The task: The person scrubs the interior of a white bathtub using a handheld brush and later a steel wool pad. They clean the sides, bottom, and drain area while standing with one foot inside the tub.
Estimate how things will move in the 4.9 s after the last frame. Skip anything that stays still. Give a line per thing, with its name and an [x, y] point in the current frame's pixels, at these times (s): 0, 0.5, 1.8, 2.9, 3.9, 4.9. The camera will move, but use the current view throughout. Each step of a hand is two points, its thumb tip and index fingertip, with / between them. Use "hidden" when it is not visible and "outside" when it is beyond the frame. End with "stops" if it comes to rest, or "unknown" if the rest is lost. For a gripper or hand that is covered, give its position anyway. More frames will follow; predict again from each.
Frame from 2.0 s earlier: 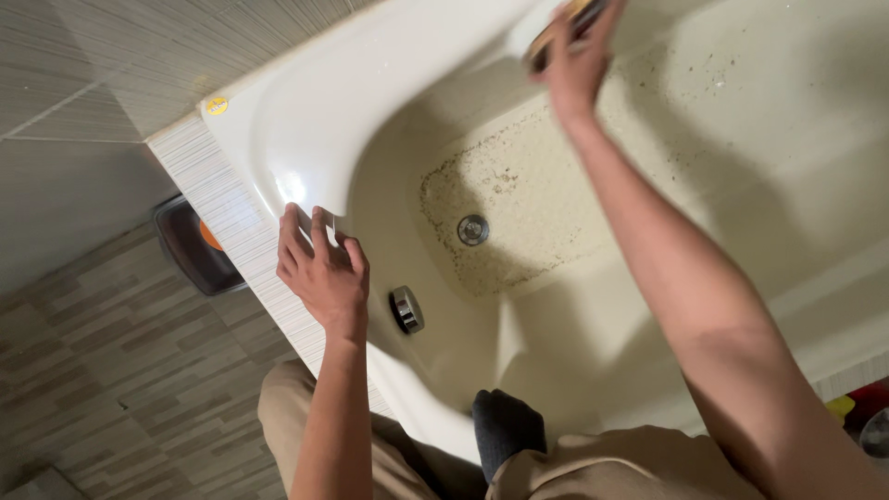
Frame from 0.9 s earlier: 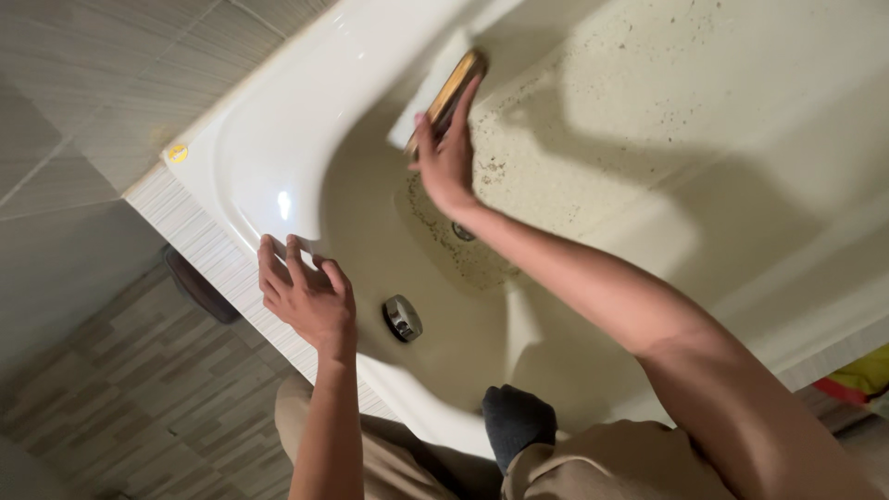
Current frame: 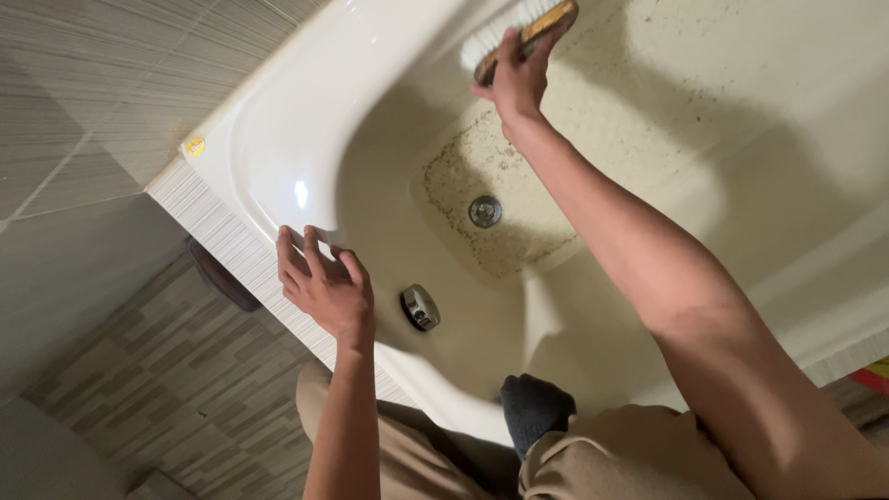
wooden scrub brush with white bristles: [520, 36] [488, 4] [507, 49] [392, 190] [457, 160] [433, 293]
left hand: [339, 256]/[310, 232] [339, 258]/[313, 235] [350, 260]/[324, 235] [352, 272]/[323, 246] [356, 285]/[330, 260] [340, 281]/[309, 257]
right hand: [501, 31]/[557, 12] outside [500, 52]/[557, 25] [409, 166]/[396, 174] [460, 145]/[454, 153] [449, 308]/[425, 267]

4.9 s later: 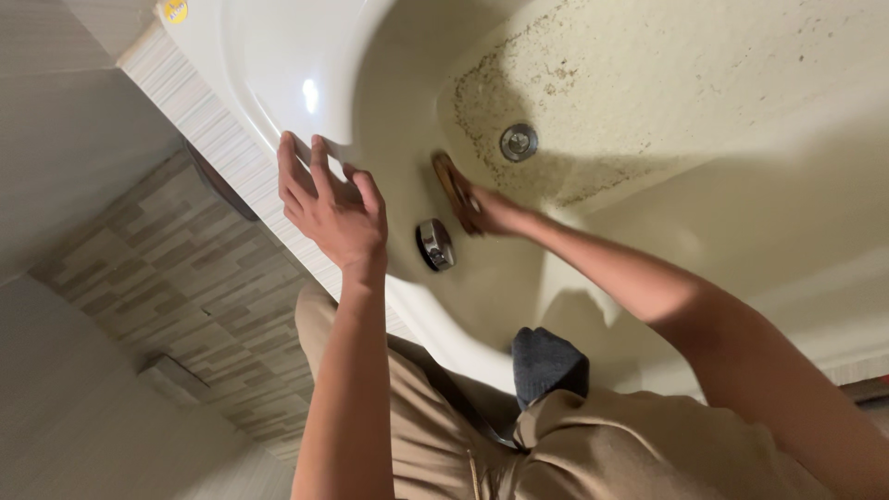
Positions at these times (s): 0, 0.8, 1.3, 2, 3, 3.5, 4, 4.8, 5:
wooden scrub brush with white bristles: [456, 193] [466, 235] [587, 270] [567, 288] [676, 204] [641, 233] [605, 215] [614, 232] [696, 171]
left hand: [353, 173]/[319, 137] [346, 176]/[313, 139] [350, 179]/[318, 144] [357, 174]/[333, 129] [356, 171]/[330, 125] [359, 150]/[329, 113] [363, 152]/[334, 122] [354, 159]/[328, 122] [350, 161]/[327, 124]
right hand: [469, 213]/[454, 162] [476, 253]/[467, 213] [604, 283]/[568, 261] [577, 307]/[562, 274] [656, 229]/[664, 204] [643, 253]/[627, 230] [609, 241]/[608, 213] [633, 233]/[602, 228] [712, 182]/[672, 169]

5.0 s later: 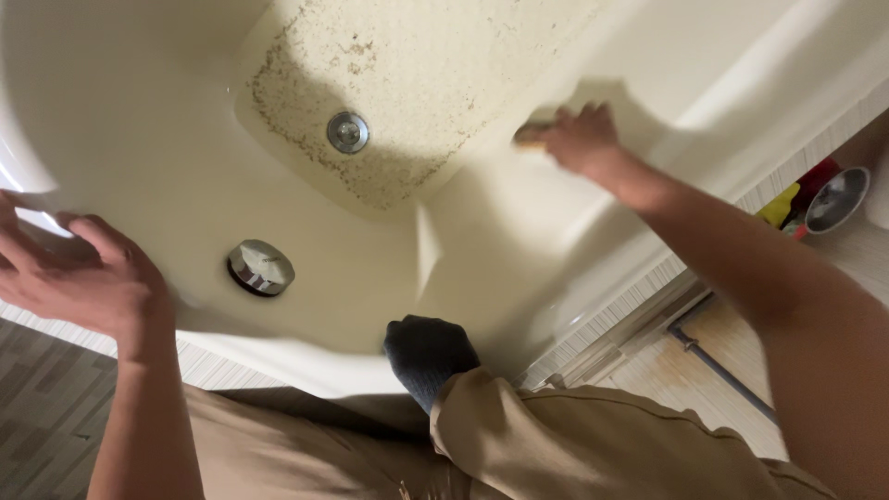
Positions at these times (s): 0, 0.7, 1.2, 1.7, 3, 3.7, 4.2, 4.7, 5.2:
wooden scrub brush with white bristles: [539, 136] [566, 130] [475, 256] [491, 202] [670, 85] [346, 153] outside outside outside
left hand: [82, 242]/[23, 208] [86, 244]/[33, 212] [93, 243]/[27, 214] [103, 230]/[36, 195] [67, 219]/[17, 184] [95, 142]/[3, 114] outside outside outside
right hand: [555, 145]/[517, 139] [585, 144]/[549, 133] [502, 260]/[471, 250] [504, 223]/[472, 210] [652, 104]/[669, 66] [378, 178]/[332, 141] outside outside outside

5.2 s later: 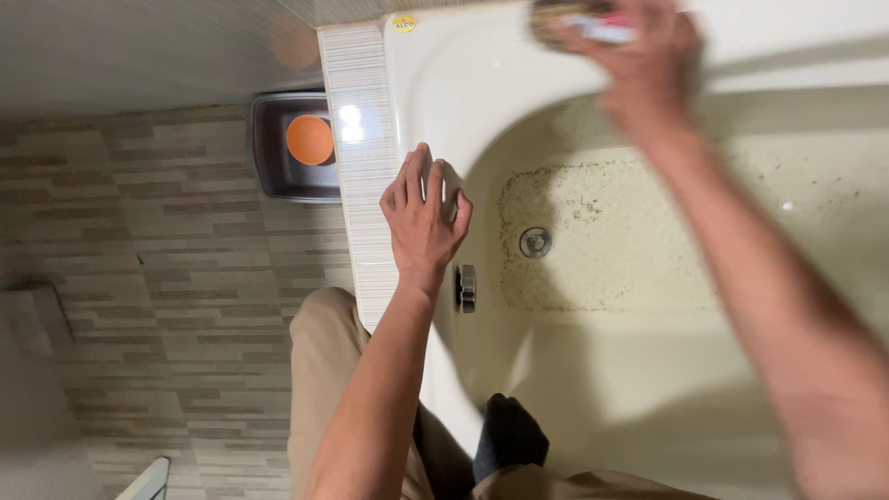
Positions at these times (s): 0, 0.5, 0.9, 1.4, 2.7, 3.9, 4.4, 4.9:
wooden scrub brush with white bristles: [586, 25] [531, 37] [504, 103] [445, 179] [379, 156] [346, 146] [327, 164] [392, 46]
left hand: [458, 195]/[440, 161] [455, 198]/[437, 161] [448, 199]/[424, 171] [405, 238]/[378, 220] [373, 287]/[344, 273] [362, 296]/[347, 286] [357, 298]/[343, 290] [382, 276]/[354, 261]
right hand: [613, 75]/[562, 35] [547, 90]/[504, 53] [528, 139]/[487, 114] [469, 208]/[431, 184] [403, 188]/[374, 174] [389, 160]/[343, 160] [350, 164]/[305, 191] [417, 75]/[344, 39]

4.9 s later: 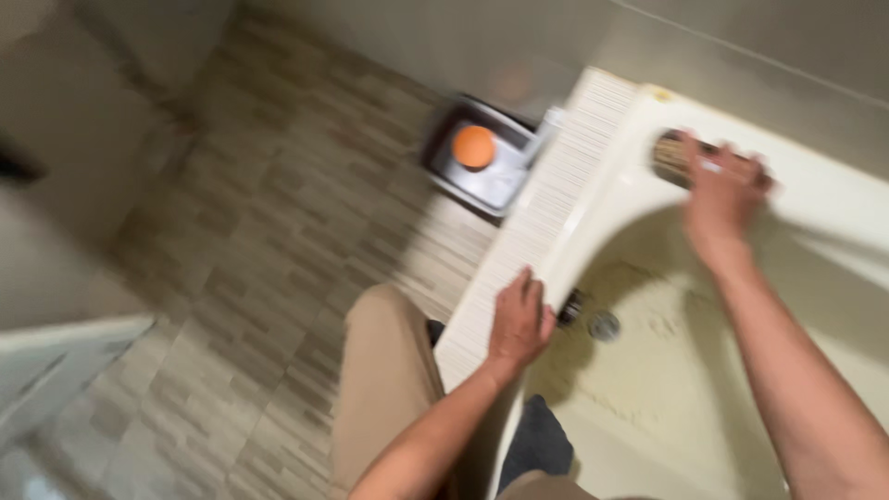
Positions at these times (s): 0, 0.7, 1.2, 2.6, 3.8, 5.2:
wooden scrub brush with white bristles: [699, 162] outside outside outside outside outside
left hand: [544, 307]/[535, 281] [562, 316]/[569, 280] [554, 316]/[563, 280] [443, 423]/[469, 428] outside outside
right hand: [693, 192]/[670, 133] outside outside outside outside outside

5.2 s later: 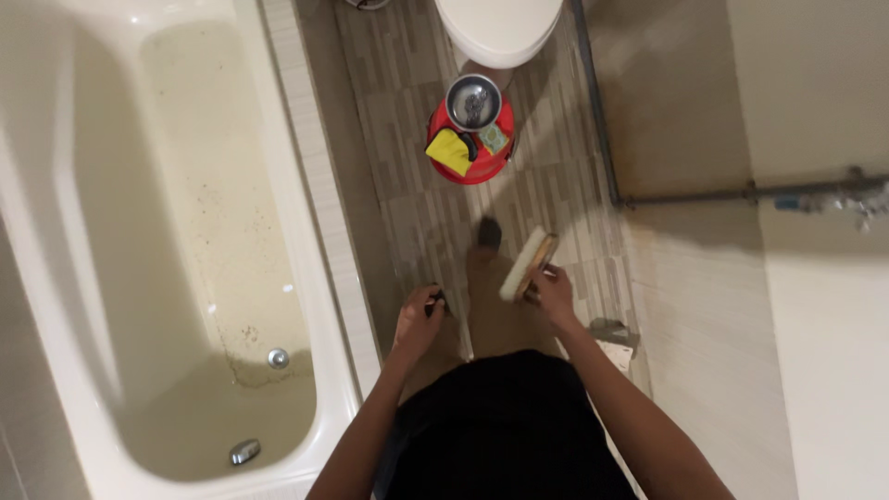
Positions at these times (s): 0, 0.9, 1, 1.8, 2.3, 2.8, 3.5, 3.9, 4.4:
wooden scrub brush with white bristles: [529, 265] [528, 206] [523, 208] [544, 178] stops
steel wool pad: [474, 104] [474, 104] [474, 104] [474, 104] [474, 104] [523, 143] [529, 134] [527, 138] [533, 129]
left hand: [444, 301]/[438, 285] [519, 243]/[512, 224] [514, 243]/[508, 226] [516, 232]/[505, 215] [512, 220]/[503, 207] [510, 223]/[501, 212] [504, 224]/[496, 215] [506, 217]/[498, 207] [546, 167]/[539, 158]
right hand: [534, 267]/[543, 263] [519, 238]/[532, 230] [515, 240]/[530, 232] [537, 200]/[555, 189] [548, 196]/[568, 182] [520, 180]/[527, 160] [544, 164]/[549, 155] [557, 157]/[548, 151] [560, 154]/[551, 150]

